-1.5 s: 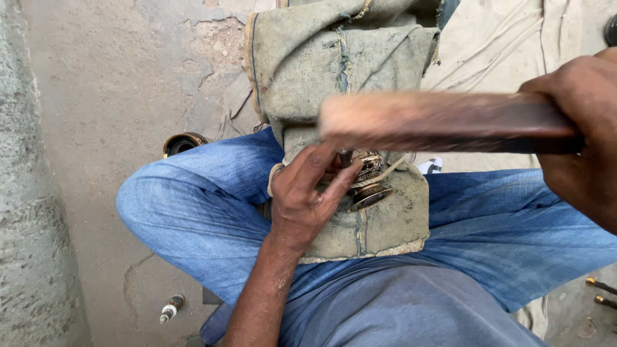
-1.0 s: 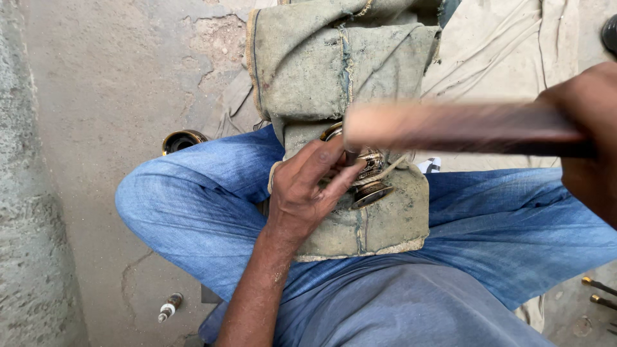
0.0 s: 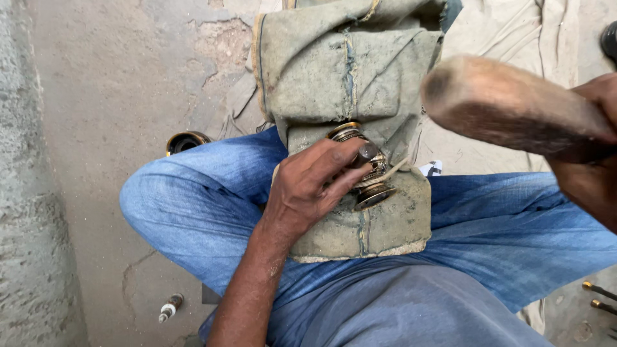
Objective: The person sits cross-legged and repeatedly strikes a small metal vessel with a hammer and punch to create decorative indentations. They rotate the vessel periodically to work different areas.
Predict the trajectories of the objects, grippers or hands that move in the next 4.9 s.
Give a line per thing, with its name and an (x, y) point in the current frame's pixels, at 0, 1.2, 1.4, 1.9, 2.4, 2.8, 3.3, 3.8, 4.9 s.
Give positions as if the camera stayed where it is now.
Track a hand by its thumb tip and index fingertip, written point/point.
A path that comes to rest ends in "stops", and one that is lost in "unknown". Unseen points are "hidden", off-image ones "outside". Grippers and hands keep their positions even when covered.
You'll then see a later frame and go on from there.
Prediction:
dark wooden mallet stick: (521, 111) (531, 126) (502, 118) (549, 127) (514, 128) (529, 114) (535, 159) (500, 110) (566, 61)
steel punch: (362, 157) (373, 158) (354, 156) (396, 127) (413, 140) (396, 133) (394, 137) (375, 137) (361, 148)
left hand: (365, 171)/(359, 141) (367, 174)/(368, 145) (363, 166)/(361, 142) (391, 157)/(394, 110) (403, 164)/(420, 128) (390, 162)/(396, 120) (384, 165)/(396, 119) (374, 164)/(373, 123) (361, 175)/(361, 134)
right hand: (551, 131)/(548, 115) (535, 150)/(543, 123) (523, 156)/(532, 141) (485, 170)/(508, 153) (478, 182)/(480, 170) (500, 164)/(498, 147) (491, 168)/(491, 166) (498, 151)/(500, 138) (534, 119)/(530, 106)

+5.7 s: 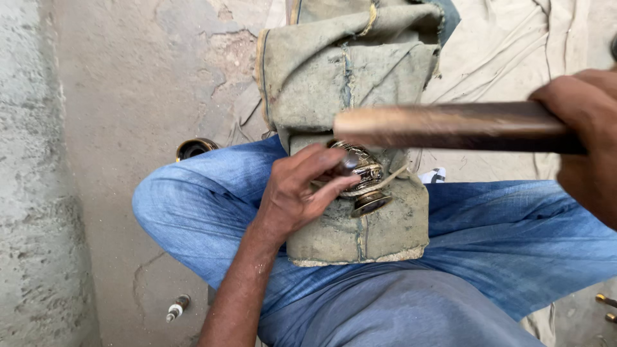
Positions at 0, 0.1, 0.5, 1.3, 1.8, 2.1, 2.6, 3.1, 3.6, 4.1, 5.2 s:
dark wooden mallet stick: (461, 126) (466, 100) (524, 185) (525, 166) (511, 185) (513, 118) (564, 104) (489, 125) (493, 145) (550, 116) (549, 147)
steel punch: (346, 164) (319, 171) (357, 225) (359, 239) (331, 176) (353, 162) (371, 158) (373, 155) (379, 159) (386, 159) (394, 163)
engraved black and brass vase: (362, 172) (362, 172) (353, 168) (370, 168) (379, 173) stops
left hand: (356, 185)/(351, 156) (339, 180)/(323, 153) (343, 221)/(359, 187) (341, 228)/(359, 198) (342, 183)/(342, 158) (362, 181)/(355, 151) (376, 179)/(373, 140) (378, 176)/(373, 137) (380, 178)/(377, 139) (384, 180)/(385, 146) (384, 182)/(394, 149)
right hand: (536, 128)/(530, 96) (517, 136)/(521, 98) (415, 205)/(439, 188) (401, 208)/(414, 196) (395, 216)/(416, 192) (450, 218)/(466, 194) (503, 189)/(524, 173) (542, 136)/(548, 104) (548, 157)/(540, 135) (550, 160)/(553, 140) (574, 168)/(567, 145)

